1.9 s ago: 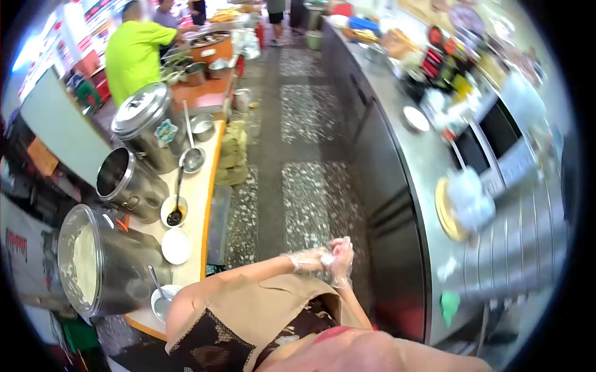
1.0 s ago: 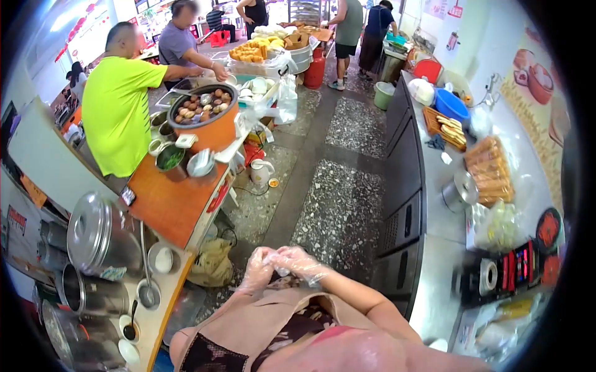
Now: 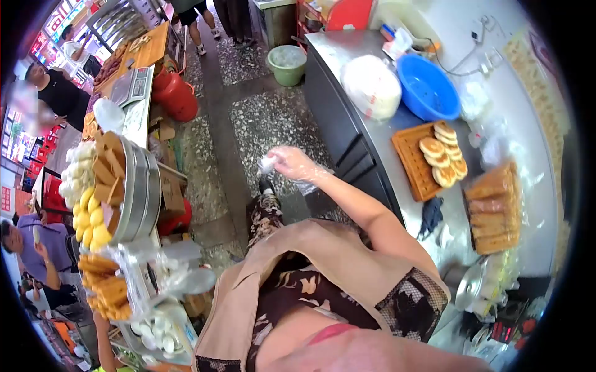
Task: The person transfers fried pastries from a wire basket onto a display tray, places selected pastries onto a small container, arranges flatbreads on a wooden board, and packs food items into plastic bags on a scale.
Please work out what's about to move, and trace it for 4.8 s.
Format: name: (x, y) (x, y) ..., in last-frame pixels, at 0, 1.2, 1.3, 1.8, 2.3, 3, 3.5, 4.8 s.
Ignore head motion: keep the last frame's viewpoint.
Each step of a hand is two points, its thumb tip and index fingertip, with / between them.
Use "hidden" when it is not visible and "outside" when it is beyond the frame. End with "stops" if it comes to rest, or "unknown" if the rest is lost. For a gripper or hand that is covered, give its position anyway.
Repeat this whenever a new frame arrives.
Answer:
stack of golden flatbreads: (447, 170) (447, 170) (447, 170) (447, 170) (447, 170) (447, 170) (447, 170) (437, 152)
left hand: (230, 284)/(229, 286) (228, 130)/(232, 134) (219, 126)/(223, 130) (155, 80)/(155, 83) (197, 82)/(200, 82) (220, 70)/(224, 71) (273, 94)/(275, 97) (442, 144)/(448, 133)
right hand: (276, 166)/(273, 156) (201, 30)/(201, 30) (187, 37)/(187, 37) (159, 47)/(159, 48) (141, 55)/(142, 56) (128, 77)/(130, 77) (160, 114)/(163, 116) (452, 155)/(456, 160)

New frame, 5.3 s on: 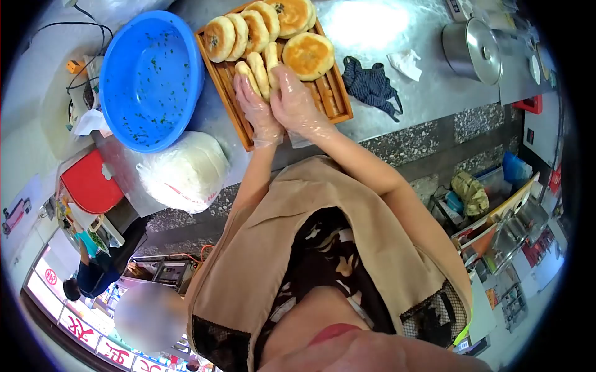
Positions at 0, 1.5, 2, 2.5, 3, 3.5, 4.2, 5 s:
stack of golden flatbreads: (264, 73) (320, 307) (250, 328) (243, 345) (258, 323) stops
left hand: (275, 87)/(242, 75) (309, 319)/(314, 315) (253, 336)/(259, 332) (244, 352)/(248, 348) (267, 328)/(271, 328) (247, 329)/(248, 335) (262, 337)/(263, 340) (278, 340)/(278, 335)
right hand: (274, 86)/(278, 69) (309, 328)/(320, 327) (241, 340)/(244, 337) (237, 349)/(240, 347) (248, 334)/(248, 333) (247, 328)/(248, 326) (254, 336)/(253, 338) (258, 340)/(256, 340)

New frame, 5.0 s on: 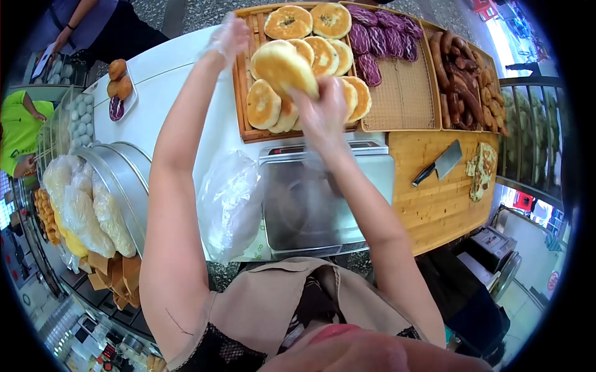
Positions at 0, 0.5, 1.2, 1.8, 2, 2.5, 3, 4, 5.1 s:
pair of golden flatbreads: (284, 70) (266, 49) (261, 47) (254, 45) (264, 49) (262, 44) (278, 56) stops
herb-topped flatbread: (289, 23) (289, 23) (289, 23) (289, 23) (289, 23) (289, 23) (289, 23) (289, 23) (313, 12)
left hand: (235, 17)/(243, 25) (277, 64)/(253, 34) (283, 71)/(257, 39) (278, 62)/(246, 39) (285, 66)/(255, 41) (300, 66)/(299, 39) (284, 36)/(267, 28) (301, 71)/(303, 26) (303, 5)/outside
right hand: (295, 90)/(309, 85) (287, 50)/(283, 49) (283, 48)/(282, 41) (312, 48)/(315, 49) (300, 40)/(298, 39) (344, 54)/(352, 49) (322, 51)/(335, 42) (533, 89)/(538, 97) (332, 8)/(340, 6)

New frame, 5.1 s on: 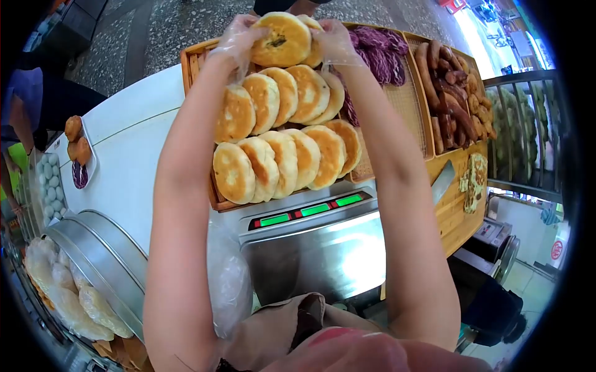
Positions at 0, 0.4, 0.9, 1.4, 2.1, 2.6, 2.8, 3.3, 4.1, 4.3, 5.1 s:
pair of golden flatbreads: (248, 108) (248, 108) (248, 108) (248, 108) (248, 108) (227, 110) (200, 113) (398, 308) (348, 284) (361, 293) (323, 322)
herb-topped flatbread: (280, 40) (283, 52) (280, 46) stops
clear plastic bag: hidden hidden hidden (218, 339) (298, 363) (300, 268) (298, 266) (307, 291) (314, 355) (314, 333) (323, 336)
left hand: (268, 32)/(258, 24) (265, 53)/(255, 42) (171, 89)/(177, 73) (190, 335)/(187, 326) outside (308, 316)/(308, 312) (312, 315)/(312, 311) (313, 328)/(310, 318) outside/(341, 371) (297, 348)/(289, 328) (303, 362)/(295, 355)
right hand: (304, 32)/(313, 28) (305, 56)/(307, 41) (314, 110)/(313, 87) (291, 310)/(287, 296) (361, 351)/(368, 338) (226, 113)/(264, 76) (197, 128)/(210, 97) (401, 352)/(419, 333) (369, 307)/(382, 279) (385, 317)/(403, 285) (349, 339)/(374, 312)

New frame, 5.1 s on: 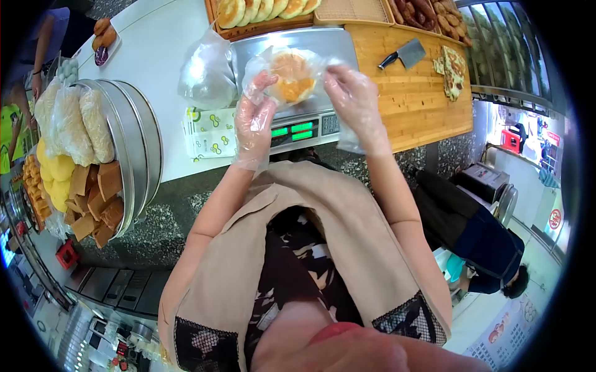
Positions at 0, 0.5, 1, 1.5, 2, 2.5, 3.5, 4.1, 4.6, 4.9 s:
pair of golden flatbreads: (292, 76) (298, 76) (307, 86) (308, 80) (295, 94) stops
clear plastic bag: (291, 76) (296, 73) (307, 84) (305, 80) (294, 97) stops
bagged sealed drink cup: hidden hidden hidden hidden hidden hidden (137, 348) (127, 348) (108, 345) (135, 362)
left hand: (271, 104)/(260, 73) (276, 111)/(292, 81) (295, 80)/(298, 60) (297, 85)/(296, 71) (264, 127)/(239, 102) (142, 306)/(138, 303) (127, 341)/(130, 350) (109, 331)/(103, 331) (101, 329)/(94, 331) (116, 308)/(119, 321)
right hand: (318, 88)/(336, 59) (325, 53)/(369, 26) (338, 50)/(324, 31) (345, 73)/(332, 65) (301, 51)/(307, 36) (110, 297)/(108, 298) (95, 301)/(95, 300) (100, 311)/(100, 310) (164, 326)/(164, 323) (219, 314)/(220, 311)

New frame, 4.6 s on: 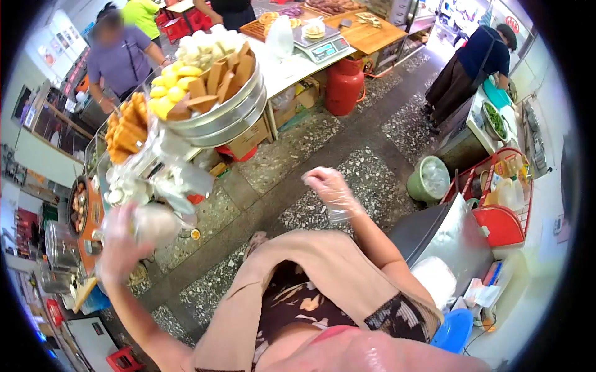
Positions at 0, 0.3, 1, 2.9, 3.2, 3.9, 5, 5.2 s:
stack of herb-flecked flatbreads: outside outside outside outside outside outside (435, 325) (418, 171)
bagged sealed drink cup: (149, 226) (258, 47) hidden (304, 24) stops
left hand: (147, 244)/(132, 206) (263, 41)/(274, 20) (342, 32)/(348, 26) (371, 358)/(381, 357) outside outside (437, 320)/(457, 296) (412, 153)/(409, 131)
right hand: (307, 179)/(307, 178) (360, 109)/(360, 109) (397, 87)/(397, 90) (412, 366)/(416, 365) outside outside (418, 353)/(427, 336) (430, 204)/(432, 193)

